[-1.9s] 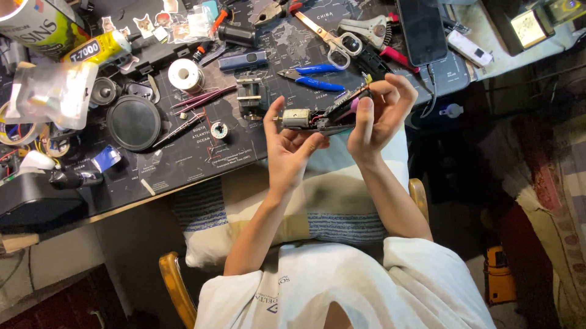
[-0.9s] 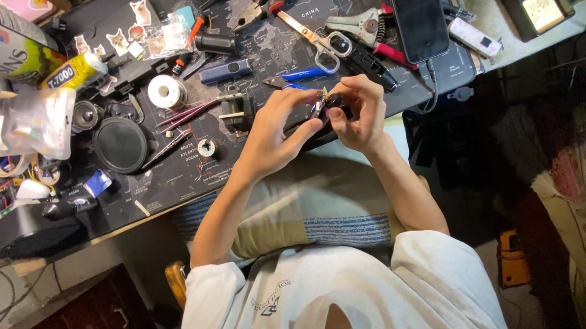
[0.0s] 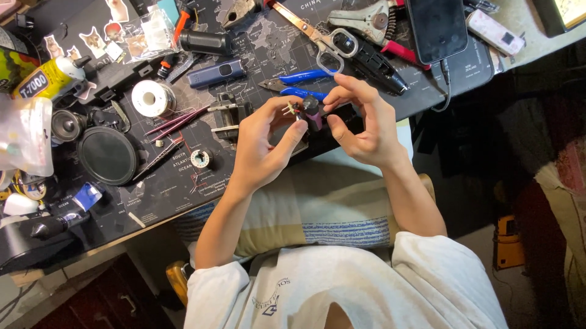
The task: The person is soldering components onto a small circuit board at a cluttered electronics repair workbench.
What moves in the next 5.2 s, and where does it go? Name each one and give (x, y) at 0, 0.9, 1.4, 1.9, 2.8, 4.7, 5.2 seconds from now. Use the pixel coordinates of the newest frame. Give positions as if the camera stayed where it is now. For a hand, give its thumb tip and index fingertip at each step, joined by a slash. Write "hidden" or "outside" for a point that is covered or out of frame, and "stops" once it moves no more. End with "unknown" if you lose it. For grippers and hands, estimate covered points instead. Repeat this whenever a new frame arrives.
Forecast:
small blue circuit board with battery: (304, 110) (297, 96) (267, 97) (264, 102) (301, 111) (307, 112) (307, 112)
silver motor in black plastic housing: hidden hidden (292, 151) (313, 141) (344, 97) (355, 97) (355, 97)
blue-handled flush cutters: (298, 84) (298, 84) (308, 69) (313, 47) stops
left hand: (303, 122)/(303, 104) (296, 104)/(289, 82) (272, 96)/(241, 65) (279, 96)/(237, 61) (304, 116)/(297, 99) outside outside
right hand: (329, 114)/(339, 76) (313, 124)/(317, 62) (317, 87)/(321, 81) (305, 146)/(314, 112) (347, 107)/(336, 68) unknown

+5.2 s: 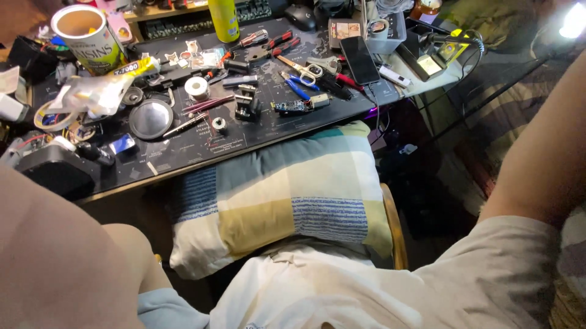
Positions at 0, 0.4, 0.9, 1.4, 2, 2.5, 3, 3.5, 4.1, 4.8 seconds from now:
black soldering iron: (446, 38) (446, 38) (451, 22) (400, 49) (343, 79) (341, 97) (339, 110) stops
left hand: (60, 171)/(76, 183) (303, 202)/(302, 166) (297, 214)/(304, 201) (295, 114)/(289, 96) (296, 114)/(286, 105) (295, 117)/(283, 109) stops

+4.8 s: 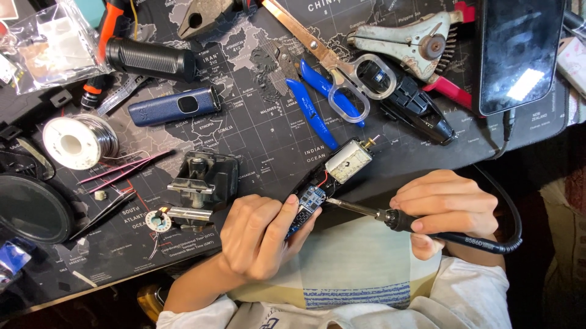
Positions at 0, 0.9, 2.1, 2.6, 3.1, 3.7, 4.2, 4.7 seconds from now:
right hand: (413, 239)/(417, 225) (415, 238)/(422, 230) (407, 227)/(411, 221) (404, 226)/(408, 221) (403, 228)/(408, 222) (399, 226)/(406, 222) (402, 227)/(408, 222) (405, 227)/(412, 218)

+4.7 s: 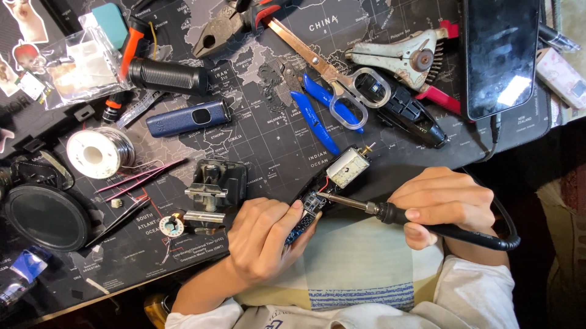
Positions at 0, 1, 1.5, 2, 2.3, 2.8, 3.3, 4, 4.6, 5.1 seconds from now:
small blue circuit board with battery: (308, 211) (307, 215) (296, 233) (279, 247) (260, 260) (196, 277) (197, 237) (184, 255) stops
black soldering iron: (405, 216) (420, 216) (426, 217) (436, 215) (448, 218) (505, 207) outside (437, 224) (402, 228) (505, 272)
left hand: (313, 210)/(299, 207) (316, 214)/(298, 208) (308, 234)/(288, 226) (288, 256)/(268, 238) (267, 267)/(248, 249) (205, 274)/(193, 266) (205, 240)/(182, 231) (309, 233)/(309, 234) (318, 187)/(318, 194) (319, 194)/(315, 195)
right hand: (405, 224)/(411, 216) (432, 219)/(434, 211) (442, 213)/(443, 207) (453, 204)/(455, 195) (456, 199)/(458, 189) (532, 184)/(512, 177) outside (401, 199)/(395, 194) (367, 202)/(359, 211) (443, 224)/(434, 215)

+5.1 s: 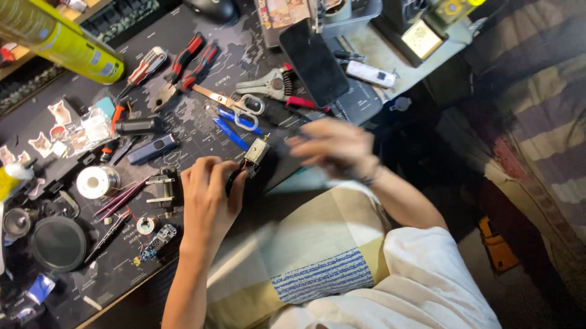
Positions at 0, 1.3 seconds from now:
black soldering iron: (320, 155) (438, 9)
left hand: (241, 169)/(234, 167) (251, 160)/(248, 161)
right hand: (304, 154)/(297, 150) (386, 76)/(402, 46)

